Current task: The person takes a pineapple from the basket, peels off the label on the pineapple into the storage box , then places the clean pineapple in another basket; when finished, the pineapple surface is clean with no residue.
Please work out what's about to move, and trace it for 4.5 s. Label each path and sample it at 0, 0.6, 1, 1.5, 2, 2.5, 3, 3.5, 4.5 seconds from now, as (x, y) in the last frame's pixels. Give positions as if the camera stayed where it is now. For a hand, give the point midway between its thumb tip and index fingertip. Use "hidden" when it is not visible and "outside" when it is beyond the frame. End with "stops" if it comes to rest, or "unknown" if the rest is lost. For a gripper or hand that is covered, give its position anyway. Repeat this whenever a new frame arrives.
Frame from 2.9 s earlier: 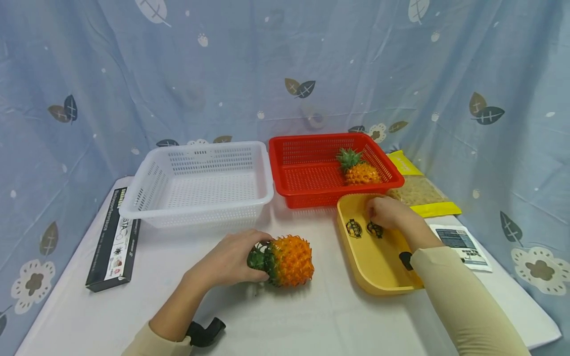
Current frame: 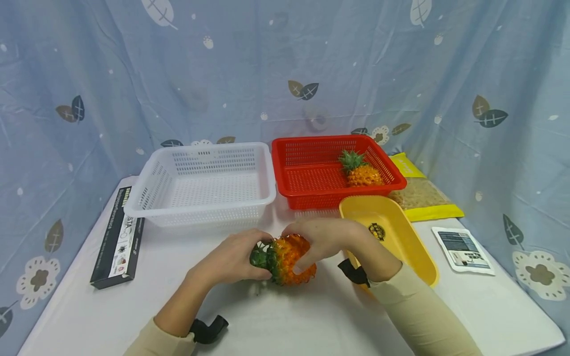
orange pineapple with green crown: (287, 260) (286, 261) (285, 262) (285, 263) (291, 258) (296, 244) (300, 228) (302, 208) (318, 171)
left hand: (272, 260) (271, 261) (271, 261) (269, 259) (257, 236) (224, 212) (199, 203) (168, 196) (136, 194)
right hand: (290, 256) (286, 262) (286, 263) (285, 263) (294, 257) (299, 243) (304, 228) (305, 207) (317, 164)

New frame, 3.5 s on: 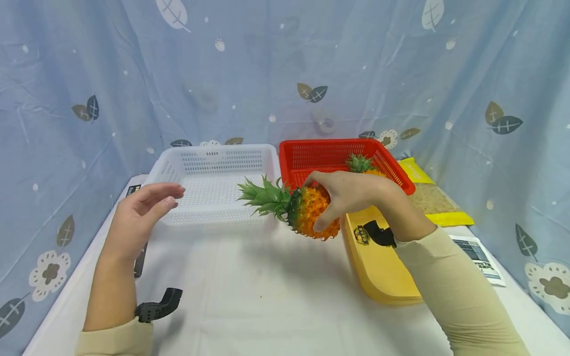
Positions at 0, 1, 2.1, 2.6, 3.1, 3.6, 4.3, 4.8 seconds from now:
orange pineapple with green crown: (308, 211) (325, 174) (329, 166) (326, 174) (322, 178) (321, 180) (318, 180) (316, 180)
left hand: (177, 195) (147, 193) (130, 194) (130, 200) (139, 202) stops
right hand: (312, 210) (325, 167) (329, 160) (326, 168) (326, 171) (323, 179) stops

